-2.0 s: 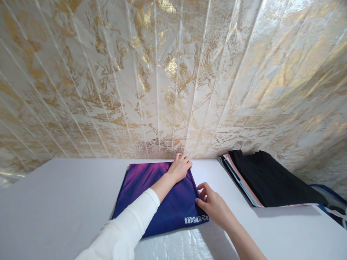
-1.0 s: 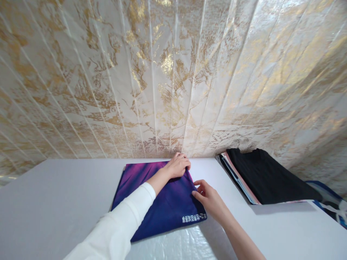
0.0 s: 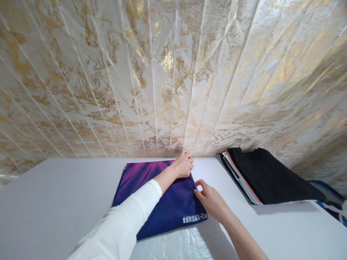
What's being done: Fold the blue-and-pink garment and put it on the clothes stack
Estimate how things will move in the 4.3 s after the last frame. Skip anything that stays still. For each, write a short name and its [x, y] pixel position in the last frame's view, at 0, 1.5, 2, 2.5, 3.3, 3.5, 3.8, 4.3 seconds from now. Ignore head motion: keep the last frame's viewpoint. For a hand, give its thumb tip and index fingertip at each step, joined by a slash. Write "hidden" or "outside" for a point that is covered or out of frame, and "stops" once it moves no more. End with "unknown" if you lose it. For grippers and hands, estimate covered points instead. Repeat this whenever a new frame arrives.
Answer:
blue-and-pink shirt: [162, 198] [154, 197] [159, 195] [160, 194] outside [155, 255] [158, 243] [161, 228]
left hand: [191, 168]/[190, 171] [189, 194]/[184, 178] [131, 169]/[129, 163] [134, 162]/[133, 160] outside unknown
right hand: [197, 190]/[194, 189] [196, 191]/[195, 190] [191, 176]/[192, 170] [180, 161]/[181, 161] outside unknown

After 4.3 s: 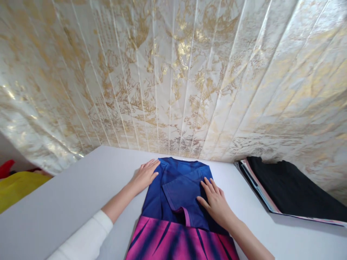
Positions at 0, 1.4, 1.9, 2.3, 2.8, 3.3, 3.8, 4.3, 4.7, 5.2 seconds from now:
blue-and-pink shirt: [182, 211] [179, 204] [179, 205] [181, 214] [186, 218] [185, 220] [184, 220] [184, 221] [187, 214] [186, 206]
left hand: [157, 172]/[162, 163] [167, 158]/[169, 160] [167, 189]/[174, 180] unknown
right hand: [199, 196]/[199, 182] [184, 174]/[184, 175] [182, 171]/[183, 174] [184, 199]/[182, 200] [206, 238]/[194, 223] [208, 222]/[198, 225] [217, 259]/[216, 239] outside [214, 209]/[205, 203] [195, 185]/[194, 173]

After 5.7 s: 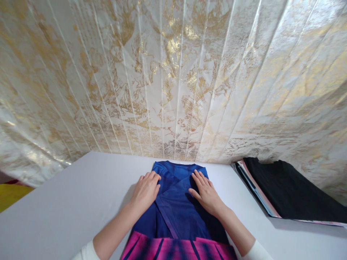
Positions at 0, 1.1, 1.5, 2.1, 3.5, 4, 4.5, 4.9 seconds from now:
blue-and-pink shirt: [180, 214] [180, 237] [180, 238] [180, 243] [180, 257] [180, 249] [180, 243] [180, 238]
left hand: [159, 186]/[162, 182] [142, 233]/[142, 235] [130, 240]/[139, 228] [134, 246]/[138, 237] outside unknown
right hand: [189, 189]/[191, 175] [225, 245]/[217, 238] [228, 248]/[219, 247] outside/[227, 241] unknown

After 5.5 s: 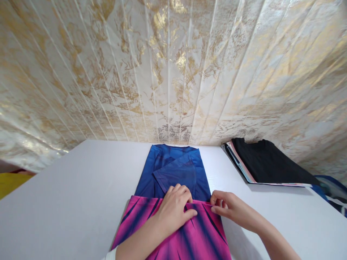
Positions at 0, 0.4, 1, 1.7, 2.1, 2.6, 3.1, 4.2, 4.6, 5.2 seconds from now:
blue-and-pink shirt: [173, 202] [173, 202] [173, 201] [171, 200] [170, 200] [172, 203] [173, 207] stops
left hand: [195, 212]/[191, 206] [192, 204]/[190, 203] [194, 231]/[197, 215] [152, 253]/[164, 240] [153, 255]/[162, 242] [105, 233]/[110, 239] [123, 216]/[125, 220] [122, 212]/[124, 221] [122, 210]/[123, 221] [113, 229]/[115, 239]
right hand: [213, 207]/[215, 210] [215, 203]/[210, 199] [209, 208]/[199, 206] [132, 205]/[129, 202] [134, 202]/[131, 201] [212, 203]/[208, 201] [221, 217]/[220, 223] [222, 223]/[224, 234] [222, 222]/[227, 236] [229, 249]/[233, 255]

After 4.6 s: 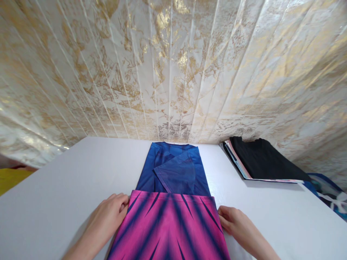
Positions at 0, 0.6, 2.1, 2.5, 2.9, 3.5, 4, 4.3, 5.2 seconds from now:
left hand: [124, 203]/[125, 213] [115, 220]/[118, 229] [114, 231]/[116, 234] [135, 199]/[133, 204] [137, 198]/[140, 187] [165, 216]/[177, 203] [182, 209]/[187, 209] [185, 207]/[187, 205] [188, 207]/[188, 204]
right hand: [219, 214]/[223, 227] [224, 238]/[229, 243] unknown

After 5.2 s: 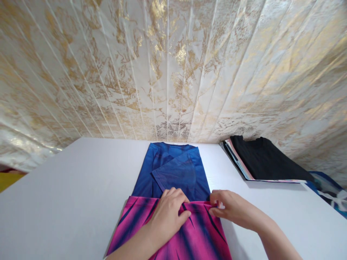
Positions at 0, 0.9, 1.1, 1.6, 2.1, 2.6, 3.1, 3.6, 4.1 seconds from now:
blue-and-pink shirt: [171, 201] [172, 200] [173, 201] [171, 202] [172, 200] [171, 200] [173, 196] [171, 190] [171, 190]
left hand: [189, 212]/[189, 209] [177, 212]/[183, 214] [134, 198]/[135, 197] [135, 200]/[133, 202] [135, 201]/[138, 193] [134, 202]/[138, 195] [132, 200]/[134, 197] [132, 199]/[133, 194] [131, 202]/[133, 207]

